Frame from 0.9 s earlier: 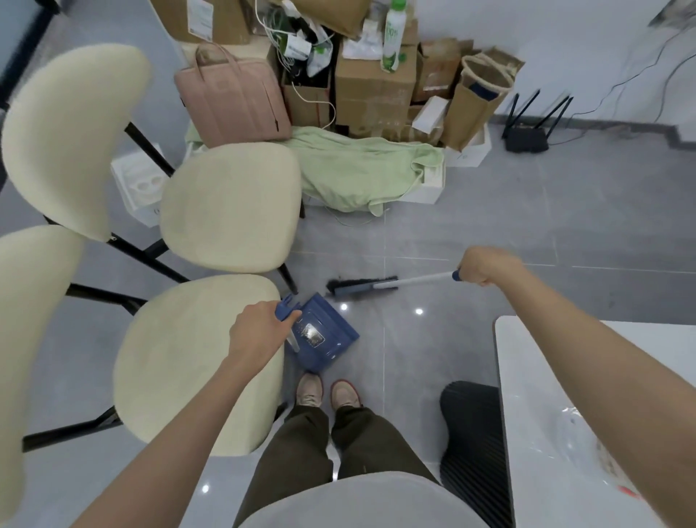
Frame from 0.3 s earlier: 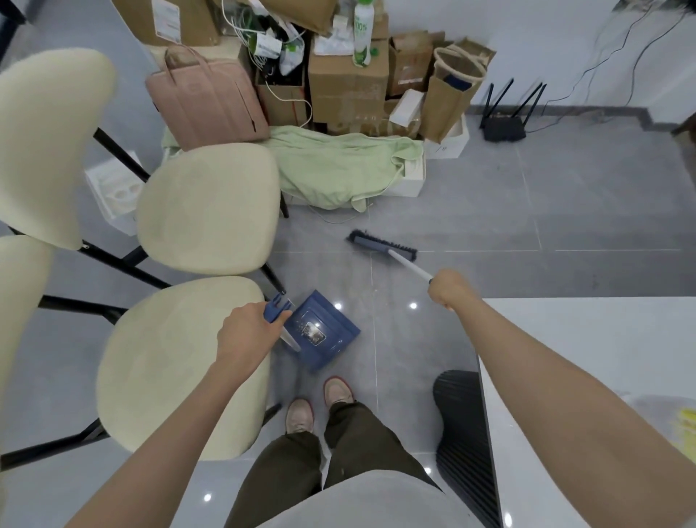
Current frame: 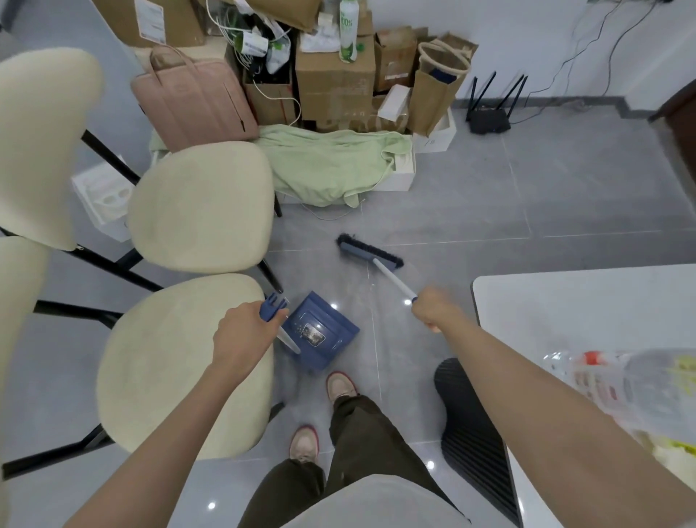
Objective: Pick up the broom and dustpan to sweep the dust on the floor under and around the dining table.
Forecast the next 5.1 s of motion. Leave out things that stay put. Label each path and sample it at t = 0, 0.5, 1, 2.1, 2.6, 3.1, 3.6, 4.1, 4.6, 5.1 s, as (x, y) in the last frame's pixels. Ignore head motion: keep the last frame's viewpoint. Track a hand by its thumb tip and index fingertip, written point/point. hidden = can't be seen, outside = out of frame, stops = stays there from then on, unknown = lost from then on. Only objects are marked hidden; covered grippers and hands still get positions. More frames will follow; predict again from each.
blue broom with white handle: (385, 271) (378, 381) (394, 505) outside outside outside outside outside outside outside
blue long-handled dustpan: (315, 331) (301, 417) outside outside outside outside outside outside outside outside
left hand: (282, 307)/(268, 329) (283, 380)/(267, 401) (289, 526)/outside outside outside outside outside outside outside outside
right hand: (421, 308)/(420, 313) (417, 442)/(423, 437) outside outside outside outside outside outside outside outside

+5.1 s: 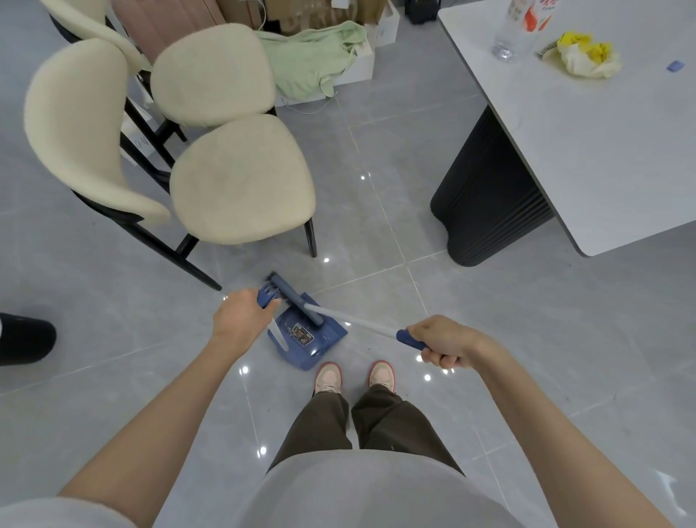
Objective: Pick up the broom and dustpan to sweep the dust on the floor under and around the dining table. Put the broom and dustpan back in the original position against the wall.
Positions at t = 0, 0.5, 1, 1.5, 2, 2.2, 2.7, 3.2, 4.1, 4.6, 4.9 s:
blue broom with white handle: (337, 316) (346, 329) (388, 292) (502, 293) (580, 332) (572, 347) (604, 487) outside outside hidden hidden
blue long-handled dustpan: (302, 333) (304, 333) (341, 309) (446, 310) (501, 340) (493, 352) (511, 439) outside outside outside outside
left hand: (272, 299)/(260, 317) (277, 298)/(265, 318) (336, 283)/(317, 300) (452, 282)/(438, 269) (553, 314)/(546, 296) (553, 332)/(546, 315) (579, 453)/(591, 435) outside outside unknown
right hand: (418, 336)/(421, 343) (410, 359)/(396, 369) (434, 319)/(431, 320) (522, 281)/(516, 269) (626, 284)/(611, 301) (633, 303)/(615, 316) (657, 459)/(671, 462) outside unknown

